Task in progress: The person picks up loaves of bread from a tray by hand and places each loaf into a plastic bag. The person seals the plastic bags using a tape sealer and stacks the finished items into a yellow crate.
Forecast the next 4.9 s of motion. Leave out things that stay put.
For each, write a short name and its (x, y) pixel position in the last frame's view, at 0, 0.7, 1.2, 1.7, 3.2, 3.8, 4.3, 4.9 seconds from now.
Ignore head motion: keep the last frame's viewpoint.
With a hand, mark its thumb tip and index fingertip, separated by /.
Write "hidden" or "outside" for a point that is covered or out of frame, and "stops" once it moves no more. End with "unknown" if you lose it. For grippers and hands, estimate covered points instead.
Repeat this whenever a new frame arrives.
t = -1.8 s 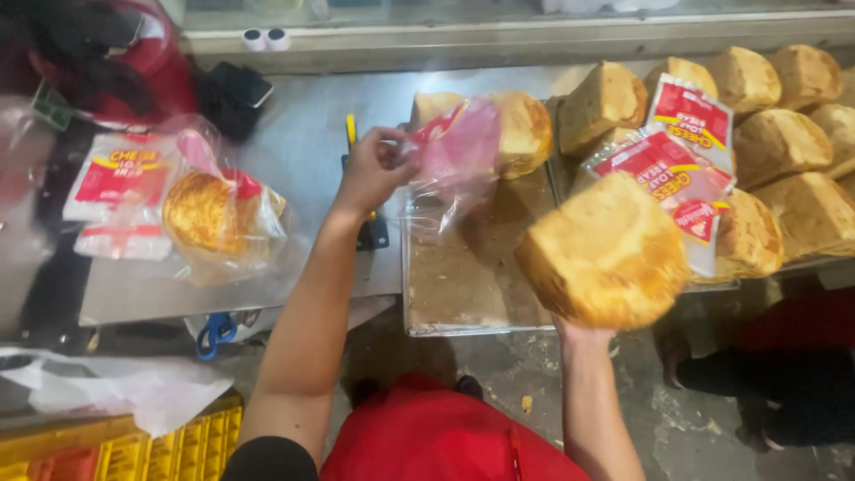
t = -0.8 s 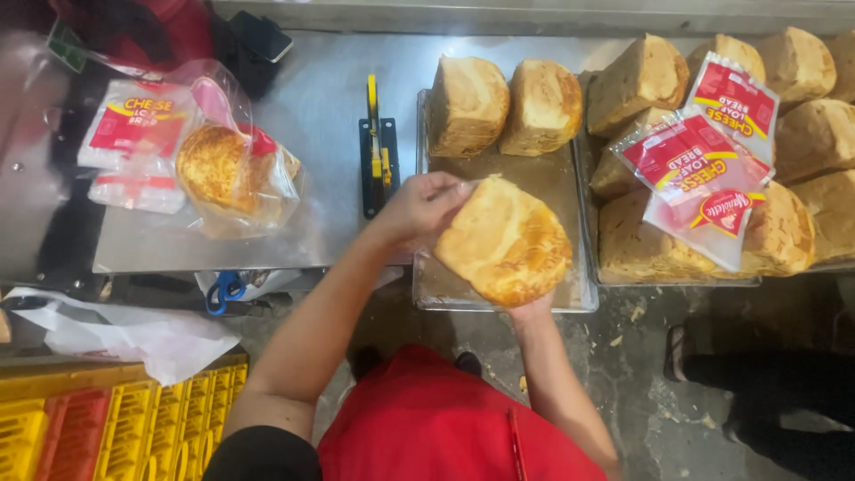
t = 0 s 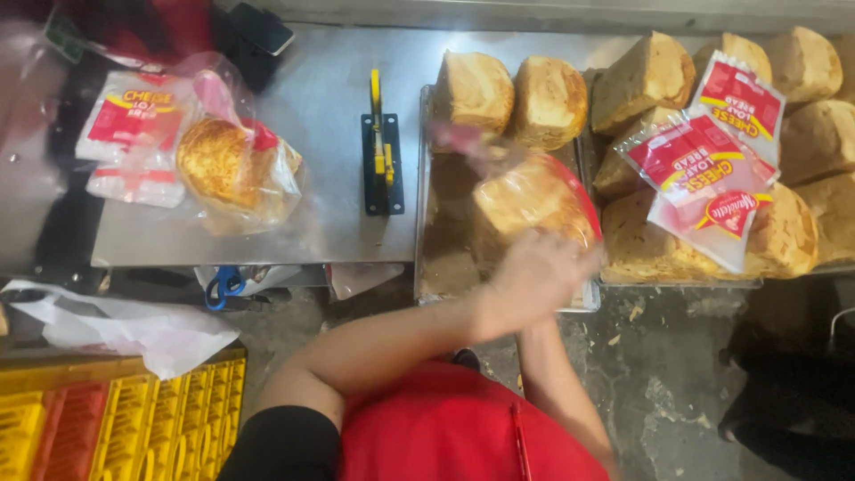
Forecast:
golden cheese bread loaf: (532, 214) (548, 214) (569, 211) (501, 218) (483, 274) (471, 270) (471, 260) (466, 260)
clear and red printed bread bag: (534, 198) (562, 187) (589, 247) (530, 232) (498, 249) (479, 257) (477, 247) (479, 246)
left hand: (572, 275)/(594, 250) (500, 237)/(497, 217) (516, 343)/(520, 337) (521, 346)/(546, 340) (486, 203)/(489, 207) (490, 253)/(492, 205) (512, 203)/(523, 155) (505, 267)/(494, 204)
right hand: (538, 246)/(522, 230) (577, 234)/(558, 211) (587, 233)/(574, 207) (551, 240)/(548, 207) (550, 220)/(558, 201) (532, 201)/(514, 207) (519, 236)/(511, 183) (528, 183)/(491, 214)

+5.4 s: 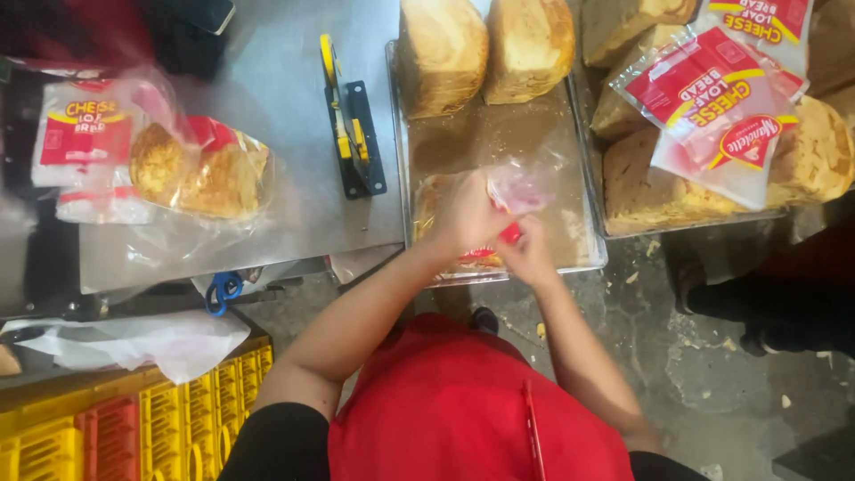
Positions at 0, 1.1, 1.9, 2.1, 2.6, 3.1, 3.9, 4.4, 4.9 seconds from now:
golden cheese bread loaf: (457, 227) (456, 290) (315, 205) (317, 190) (380, 198) (347, 181) (338, 227) (274, 293) (184, 317)
clear and red printed bread bag: (478, 220) (483, 279) (333, 195) (329, 182) (383, 193) (352, 180) (335, 226) (273, 289) (178, 312)
bagged cheese bread loaf: (198, 167) (198, 167) (198, 167) (198, 167) (198, 167) (198, 167) (198, 167) (198, 167) (234, 174)
left hand: (524, 205)/(520, 178) (429, 270)/(455, 226) (257, 216)/(308, 187) (263, 214)/(312, 195) (329, 238)/(299, 175) (318, 207)/(252, 155) (360, 197)/(357, 186) (234, 306)/(232, 273) (109, 298)/(88, 276)
right hand: (483, 245)/(492, 218) (486, 241)/(448, 253) (317, 172)/(310, 156) (303, 164)/(301, 147) (394, 134)/(399, 130) (430, 113)/(429, 141) (368, 152)/(363, 97) (267, 167)/(250, 90) (235, 92)/(237, 100)

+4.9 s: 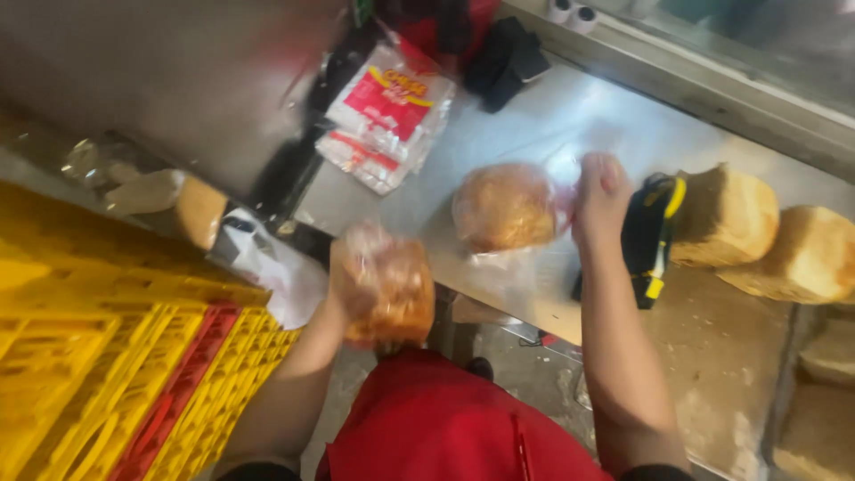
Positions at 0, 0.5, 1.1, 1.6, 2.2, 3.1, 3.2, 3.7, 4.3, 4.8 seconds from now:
golden cheese bread loaf: (387, 291) (481, 150) stops
clear and red printed bread bag: (385, 283) (483, 146) stops
bagged cheese bread loaf: (510, 207) (570, 246) (568, 249) (501, 258) (499, 264) (499, 281) (499, 279) (511, 279) (513, 277) (503, 278)
left hand: (405, 265)/(397, 237) (528, 180)/(505, 121) (570, 229)/(575, 225) (485, 205)/(496, 201) (473, 212)/(480, 198) (496, 208)/(499, 189) (502, 236)/(491, 202) (518, 266)/(485, 207) (544, 248)/(529, 232) (567, 251)/(557, 236)
right hand: (587, 160)/(579, 165) (637, 238)/(636, 240) (595, 259)/(658, 208) (558, 242)/(554, 240) (545, 259)/(548, 263) (511, 246)/(512, 244) (517, 236)/(515, 238) (554, 229)/(542, 241) (547, 269)/(555, 233) (509, 288)/(507, 251)

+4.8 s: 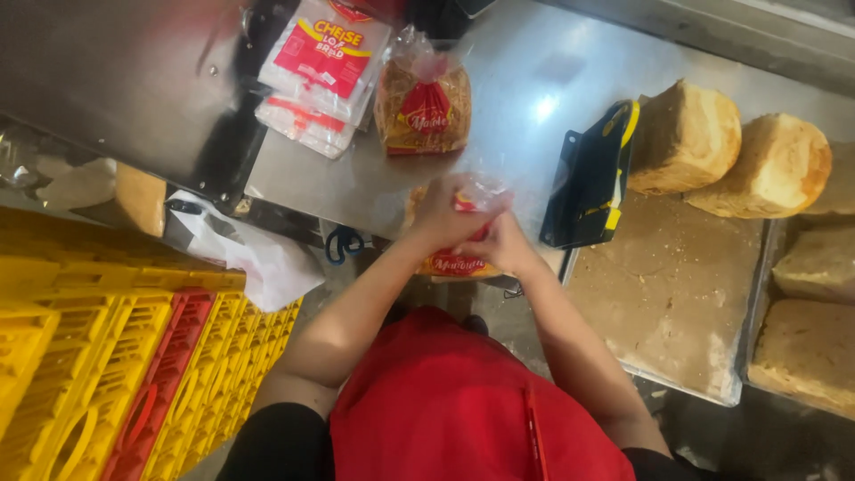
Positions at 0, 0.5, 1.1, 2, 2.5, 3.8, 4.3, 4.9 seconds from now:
golden cheese bread loaf: (423, 104) (423, 104) (423, 104) (423, 104) (423, 104) (423, 104) (415, 143) outside
clear and red printed bread bag: (423, 100) (423, 100) (423, 100) (423, 100) (423, 100) (423, 100) (414, 141) outside
bagged cheese bread loaf: (454, 238) (461, 260) (546, 203) (519, 235) (470, 229) (307, 250) outside outside
left hand: (508, 202)/(499, 187) (439, 151)/(473, 136) (469, 249)/(501, 215) (488, 250)/(494, 225) (435, 252)/(424, 185) (291, 256)/(288, 243) unknown
right hand: (461, 247)/(457, 210) (467, 227)/(459, 222) (698, 181)/(635, 180) (589, 229)/(591, 227) (578, 199)/(566, 222) (495, 142)/(503, 114) (402, 95)/(417, 89) unknown

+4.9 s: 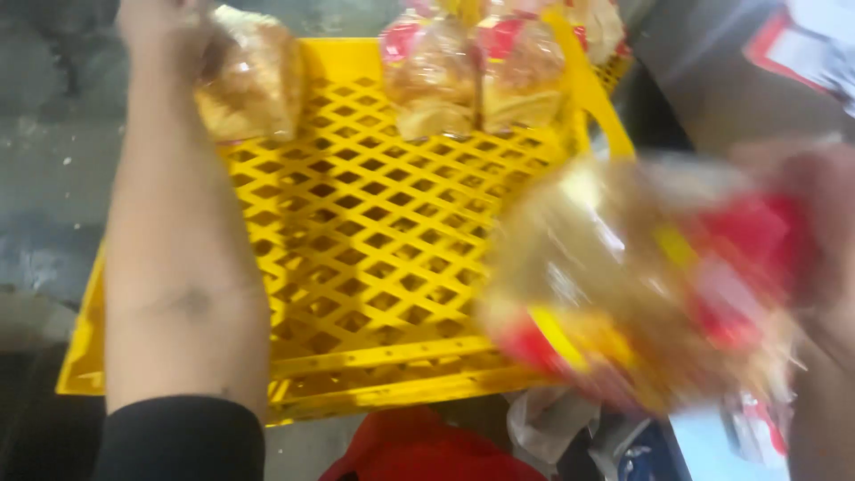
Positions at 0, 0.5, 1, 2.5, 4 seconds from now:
golden cheese bread loaf: (635, 281) (384, 60) (384, 52) hidden hidden
clear and red printed bread bag: (655, 278) (385, 47) (382, 41) hidden hidden
bagged cheese bread loaf: (247, 77) (305, 58) (295, 56) hidden hidden
left hand: (196, 16)/(188, 24) outside outside unknown
right hand: (764, 172)/(730, 179) (410, 3)/(412, 9) outside outside unknown

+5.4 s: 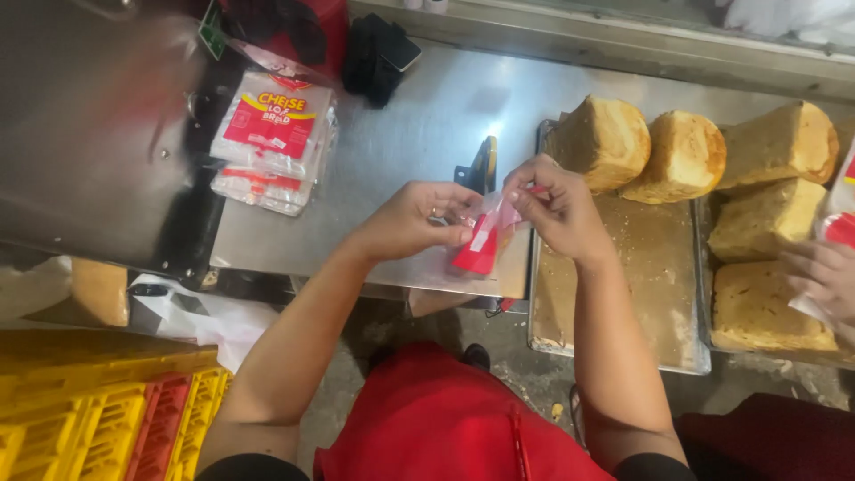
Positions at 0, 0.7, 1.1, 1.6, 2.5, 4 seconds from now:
clear and red printed bread bag: (485, 231) (454, 202) (472, 188) (475, 192) (683, 85) (557, 86)
golden cheese bread loaf: (598, 142) (598, 142) (598, 142) (598, 142) (598, 142) (529, 144)
left hand: (471, 233)/(476, 219) (466, 219)/(461, 214) (421, 201)/(399, 205) (451, 186)/(450, 166) (627, 131)/(630, 135) (490, 111)/(492, 129)
right hand: (511, 193)/(510, 190) (499, 195)/(506, 195) (513, 192)/(515, 184) (509, 191)/(516, 160) (644, 262)/(688, 266) (538, 193)/(540, 177)

